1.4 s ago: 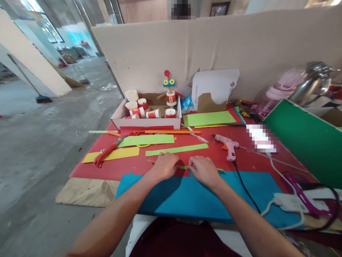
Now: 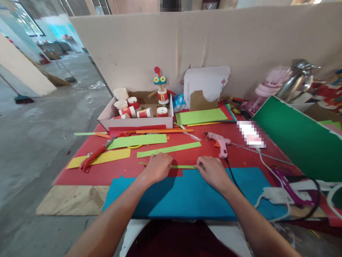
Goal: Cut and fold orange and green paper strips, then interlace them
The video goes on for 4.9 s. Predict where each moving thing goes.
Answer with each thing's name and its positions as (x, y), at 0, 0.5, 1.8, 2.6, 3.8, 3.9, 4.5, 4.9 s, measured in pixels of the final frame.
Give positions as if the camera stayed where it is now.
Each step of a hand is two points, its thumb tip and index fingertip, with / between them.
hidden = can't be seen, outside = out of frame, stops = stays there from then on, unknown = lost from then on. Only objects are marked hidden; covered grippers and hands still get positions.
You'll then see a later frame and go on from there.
narrow green paper strip: (179, 167) (184, 167) (181, 167) (175, 160) (174, 164) (173, 164) (169, 167) (169, 167)
left hand: (171, 163)/(171, 166) (172, 166)/(190, 166) (172, 168)/(188, 166) (170, 165)/(183, 161) (160, 167)/(170, 158) (153, 165)/(158, 161) (146, 166)/(147, 168) (147, 167)/(144, 170)
right hand: (195, 165)/(198, 168) (196, 166)/(199, 167) (211, 165)/(208, 166) (177, 182)/(181, 161) (177, 156)/(174, 155) (173, 163)/(171, 159) (170, 165)/(175, 168) (170, 163)/(175, 167)

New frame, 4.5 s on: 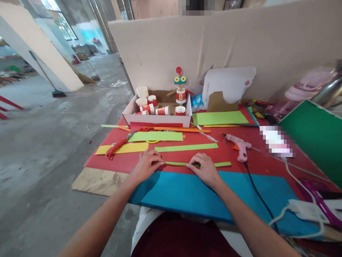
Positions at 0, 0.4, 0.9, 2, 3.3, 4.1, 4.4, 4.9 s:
left hand: (163, 161)/(163, 163) (163, 162)/(160, 165) (161, 161)/(158, 164) (161, 157)/(156, 161) (161, 169)/(158, 154) (208, 186)/(200, 165) (186, 182)/(179, 162) (159, 176)/(157, 160)
right hand: (186, 164)/(190, 167) (186, 161)/(190, 166) (186, 162)/(192, 166) (175, 181)/(171, 163) (175, 180)/(172, 162) (200, 179)/(195, 164) (201, 178)/(194, 163) (170, 188)/(171, 164)

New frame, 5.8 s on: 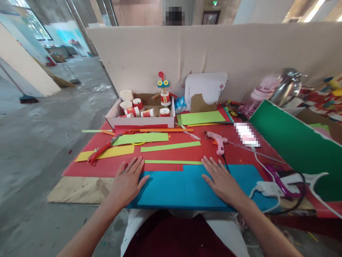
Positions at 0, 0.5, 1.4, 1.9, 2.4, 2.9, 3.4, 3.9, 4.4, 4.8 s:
narrow green paper strip: (172, 162) (175, 161) (155, 132) stops
narrow green paper strip: (171, 146) (171, 146) (171, 146) (171, 145) (174, 161) stops
left hand: (147, 174)/(144, 160) (159, 162)/(162, 159) (151, 134)/(152, 135) (161, 146)/(161, 149) (164, 165)/(163, 166) (167, 161)/(165, 164) (166, 159)/(166, 162) stops
right hand: (201, 176)/(199, 159) (186, 173)/(183, 159) (188, 174)/(181, 167) (187, 170)/(181, 164) (182, 162)/(179, 157) (177, 160)/(176, 163) (180, 159)/(182, 164) (181, 159)/(184, 162) stops

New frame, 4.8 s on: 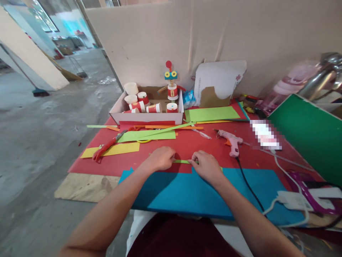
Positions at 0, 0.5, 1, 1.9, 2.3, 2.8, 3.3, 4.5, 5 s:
narrow green paper strip: (183, 161) (183, 161) (183, 161) (191, 163) stops
left hand: (172, 158)/(171, 162) (173, 158)/(172, 161) (172, 157)/(172, 162) (185, 171)/(190, 164) (186, 172)/(191, 164) (184, 174)/(192, 164) (187, 172)/(192, 163) (184, 173)/(190, 165) (180, 170)/(186, 165)
right hand: (190, 159)/(193, 163) (190, 159)/(193, 163) (183, 159)/(188, 162) (198, 159)/(201, 163) (202, 159)/(206, 165) (203, 160)/(206, 165) (206, 158)/(208, 163) (198, 180)/(197, 161) (212, 164)/(209, 159)

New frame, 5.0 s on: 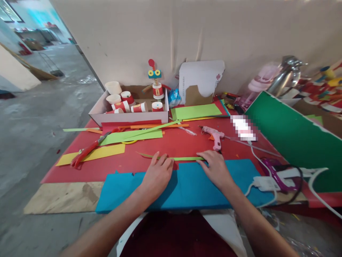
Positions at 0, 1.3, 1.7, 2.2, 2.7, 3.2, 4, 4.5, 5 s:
narrow green paper strip: (175, 158) (175, 158) (174, 158) (175, 159) (174, 158) (172, 159) (177, 158) (167, 158) (167, 160)
left hand: (167, 167)/(174, 161) (177, 164)/(185, 158) (187, 167)/(192, 159) (186, 165)/(191, 160) (185, 167)/(191, 162) (186, 169)/(191, 162) (166, 168)/(176, 159) (144, 155)/(150, 145) (146, 163)/(148, 164)
right hand: (198, 158)/(196, 154) (193, 156)/(196, 159) (194, 156)/(196, 159) (203, 158)/(202, 159) (211, 154)/(208, 155) (193, 176)/(192, 161) (190, 167)/(186, 157) (167, 157)/(164, 147) (160, 161)/(159, 164)

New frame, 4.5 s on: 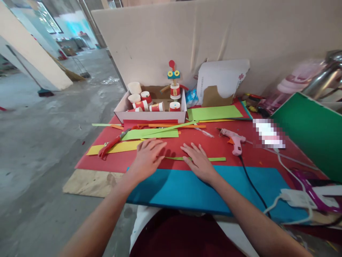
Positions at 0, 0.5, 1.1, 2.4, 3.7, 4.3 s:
narrow green paper strip: (183, 158) (183, 161) (183, 160) (184, 159) (190, 160) (190, 160)
left hand: (162, 154)/(168, 144) (163, 161)/(164, 163) (157, 160)/(156, 164) (155, 160)/(154, 163) (188, 186)/(179, 162) (177, 181)/(165, 161)
right hand: (184, 158)/(180, 148) (176, 161)/(174, 164) (177, 160)/(178, 163) (180, 162)/(174, 162) (173, 178)/(169, 161) (170, 178)/(169, 160)

